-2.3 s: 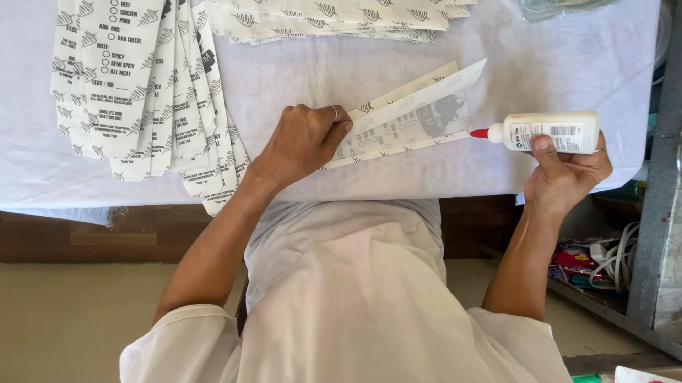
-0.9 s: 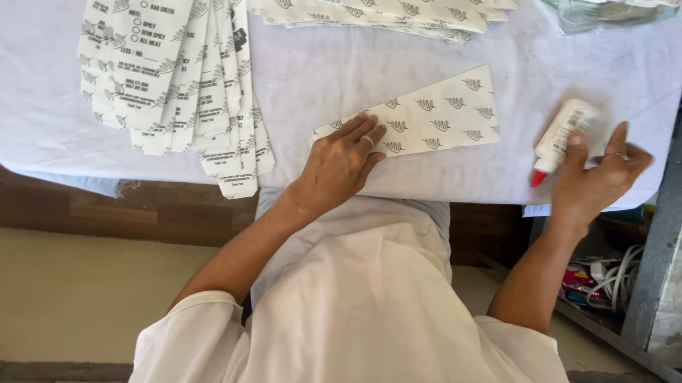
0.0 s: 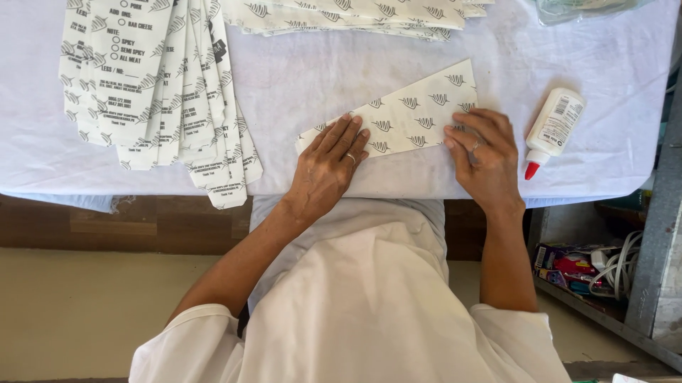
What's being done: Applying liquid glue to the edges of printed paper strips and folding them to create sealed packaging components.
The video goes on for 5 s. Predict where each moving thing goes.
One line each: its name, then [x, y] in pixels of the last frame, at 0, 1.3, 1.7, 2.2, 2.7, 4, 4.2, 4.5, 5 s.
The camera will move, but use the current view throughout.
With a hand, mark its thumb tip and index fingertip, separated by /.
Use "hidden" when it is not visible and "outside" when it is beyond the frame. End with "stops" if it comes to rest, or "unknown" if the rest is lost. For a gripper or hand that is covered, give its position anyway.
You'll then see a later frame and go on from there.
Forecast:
printed paper sleeve: [394, 121] [391, 117] [392, 117] [385, 123] [388, 118] [391, 126] [377, 163] [374, 164] [285, 139]
printed paper sleeve: hidden hidden hidden hidden outside outside outside outside [388, 18]
left hand: [366, 149]/[367, 132] [407, 155]/[389, 111] [402, 150]/[381, 101] [347, 142]/[327, 92] [328, 143]/[304, 92] [395, 203]/[391, 150] [337, 193]/[352, 206] [382, 204]/[380, 180] [265, 124]/[273, 113]
right hand: [446, 137]/[447, 124] [400, 146]/[406, 83] [398, 146]/[406, 85] [419, 151]/[444, 80] [350, 185]/[362, 106] [467, 155]/[480, 130] [476, 79]/[491, 63] [392, 39]/[397, 4] [440, 80]/[429, 77]

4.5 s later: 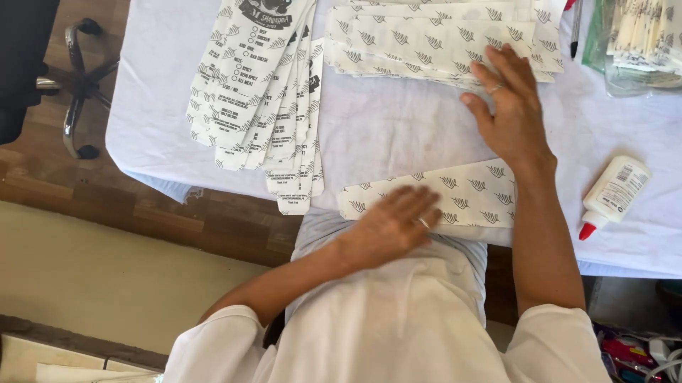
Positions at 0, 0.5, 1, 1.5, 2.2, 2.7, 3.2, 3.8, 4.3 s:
white glue bottle with red tip: [615, 193] [615, 193] [615, 193] [615, 193] [610, 186] [609, 195] [507, 174] [598, 183] [477, 170]
printed paper sleeve: [435, 197] [364, 162] [247, 83] [247, 93] [248, 74] stops
printed paper sleeve: [439, 48] [466, 75] [469, 74] [471, 90] [470, 97] [448, 145] [461, 145] [461, 149] [448, 144]
left hand: [436, 235]/[438, 212] [347, 148]/[358, 140] [242, 51]/[239, 33] [288, 40]/[287, 14] [443, 138]/[461, 103] [431, 169]/[433, 155] [427, 148]/[427, 145] [422, 139]/[421, 146] [427, 133]/[423, 140]
right hand: [466, 93]/[475, 65] [506, 132]/[496, 128] [491, 128]/[500, 107] [493, 115]/[485, 106] [622, 156]/[636, 148] [612, 194]/[616, 196] [496, 179]/[526, 170] [599, 184]/[626, 189] [476, 174]/[501, 166]

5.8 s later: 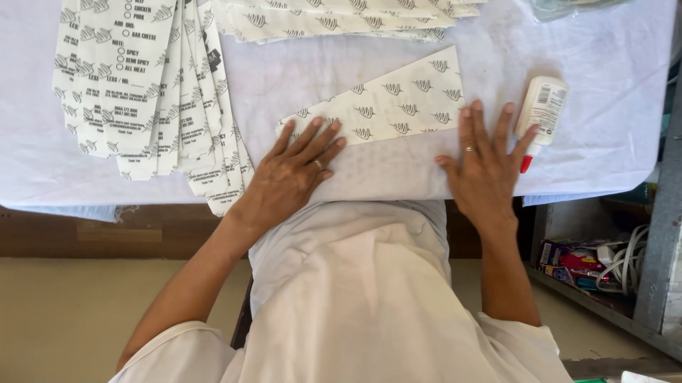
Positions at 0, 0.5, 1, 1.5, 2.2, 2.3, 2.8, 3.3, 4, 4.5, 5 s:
white glue bottle with red tip: [541, 117] [541, 117] [541, 117] [541, 117] [541, 117] [541, 117] [541, 117] [541, 117] [540, 115] [569, 113] [458, 115]
printed paper sleeve: [378, 106] [377, 108] [385, 139] [271, 114] [142, 72] [142, 69] [134, 62] [126, 54] [117, 65] stops
printed paper sleeve: [341, 15] [341, 15] [341, 15] outside [351, 109] [353, 110] [353, 109] [354, 109] [360, 109] [365, 103] [370, 101]
left hand: [335, 170]/[346, 142] [386, 171]/[376, 117] [367, 212]/[383, 154] [221, 119]/[228, 116] [142, 51]/[157, 15] [173, 33]/[151, 1] [170, 1]/[132, 5] outside [338, 139]/[340, 114] [345, 136]/[338, 120] [334, 115]/[327, 128]
right hand: [431, 159]/[465, 108] [401, 126]/[419, 83] [443, 61]/[476, 32] [397, 37]/[383, 30] [415, 133]/[407, 120] [414, 133]/[407, 120] [414, 134]/[407, 120] [414, 134]/[407, 120] [536, 113]/[578, 91] [565, 114]/[582, 104] [449, 125]/[476, 111]

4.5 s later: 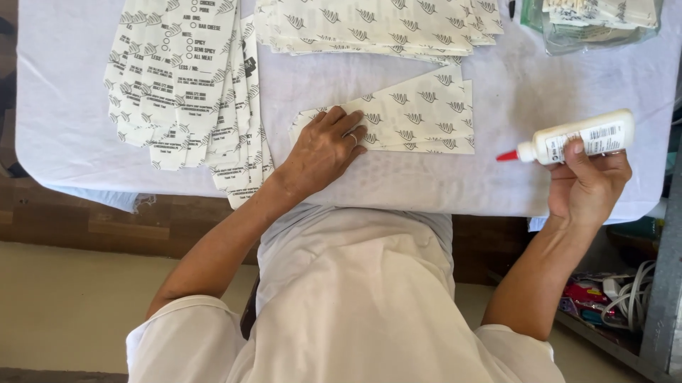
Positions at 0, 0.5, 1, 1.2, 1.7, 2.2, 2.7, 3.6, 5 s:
white glue bottle with red tip: [575, 139] [470, 134] [549, 132] [523, 129] [391, 135] [421, 124] [538, 138] stops
printed paper sleeve: [386, 115] [388, 112] [401, 116] [399, 117] [384, 110] [381, 111] [386, 119] stops
left hand: [362, 146]/[357, 130] [355, 125]/[347, 136] [354, 115]/[338, 127] [354, 113]/[343, 124] [351, 106]/[321, 114] [350, 125]/[358, 121] [344, 163]/[361, 150] [341, 149]/[344, 152] [339, 143]/[340, 148]
right hand: [571, 139]/[588, 132] [461, 143]/[487, 131] [548, 137]/[572, 144] [522, 133]/[545, 140] [388, 141]/[409, 132] [427, 125]/[443, 115] [488, 131]/[494, 114] [405, 139]/[403, 139] [445, 139]/[442, 143]

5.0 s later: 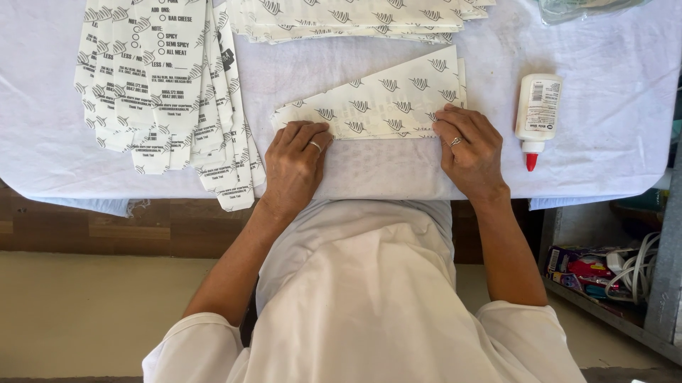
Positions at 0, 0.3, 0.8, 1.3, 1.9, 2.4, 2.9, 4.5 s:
printed paper sleeve: [371, 104] [372, 104] [372, 102] [378, 102] [363, 104] [378, 107] [366, 163] [153, 58]
left hand: [327, 133]/[329, 137] [329, 144]/[350, 133] [333, 153]/[356, 133] [376, 107]/[375, 84] [288, 135]/[277, 99] [362, 168]/[351, 122] [327, 192]/[349, 187] [191, 11]/outside
right hand: [438, 121]/[435, 125] [458, 131]/[427, 130] [387, 110]/[378, 90] [400, 127]/[417, 51] [400, 129]/[418, 52] [420, 116]/[432, 55] [480, 87]/[469, 54] [479, 86]/[464, 63]

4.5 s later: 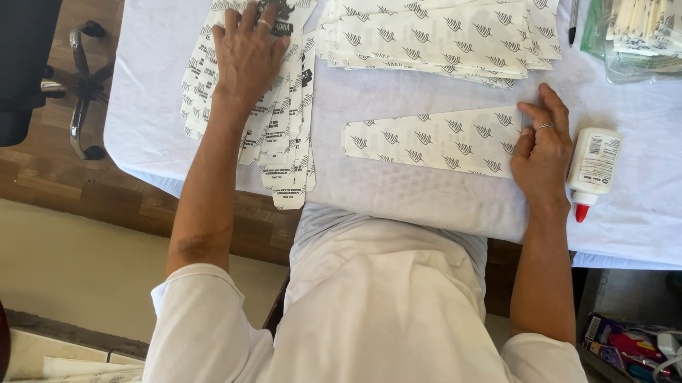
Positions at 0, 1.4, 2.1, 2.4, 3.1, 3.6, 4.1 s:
white glue bottle with red tip: [594, 167] [594, 167] [623, 173] [544, 170] [593, 177] [452, 162] [479, 142]
printed paper sleeve: [433, 140] [433, 140] [443, 136] [450, 140] [446, 142] [435, 133] [430, 139]
left hand: [285, 36]/[271, 11] [317, 17]/[332, 16] [409, 157]/[407, 151] [404, 130]/[400, 132] [406, 121]/[398, 128] [407, 110]/[401, 121] [414, 126]/[406, 126]
right hand: [535, 130]/[523, 107] [548, 125]/[535, 105] [623, 168]/[626, 170] [536, 179]/[575, 170] [591, 178]/[619, 189] [452, 166]/[477, 162] [488, 143]/[512, 140]

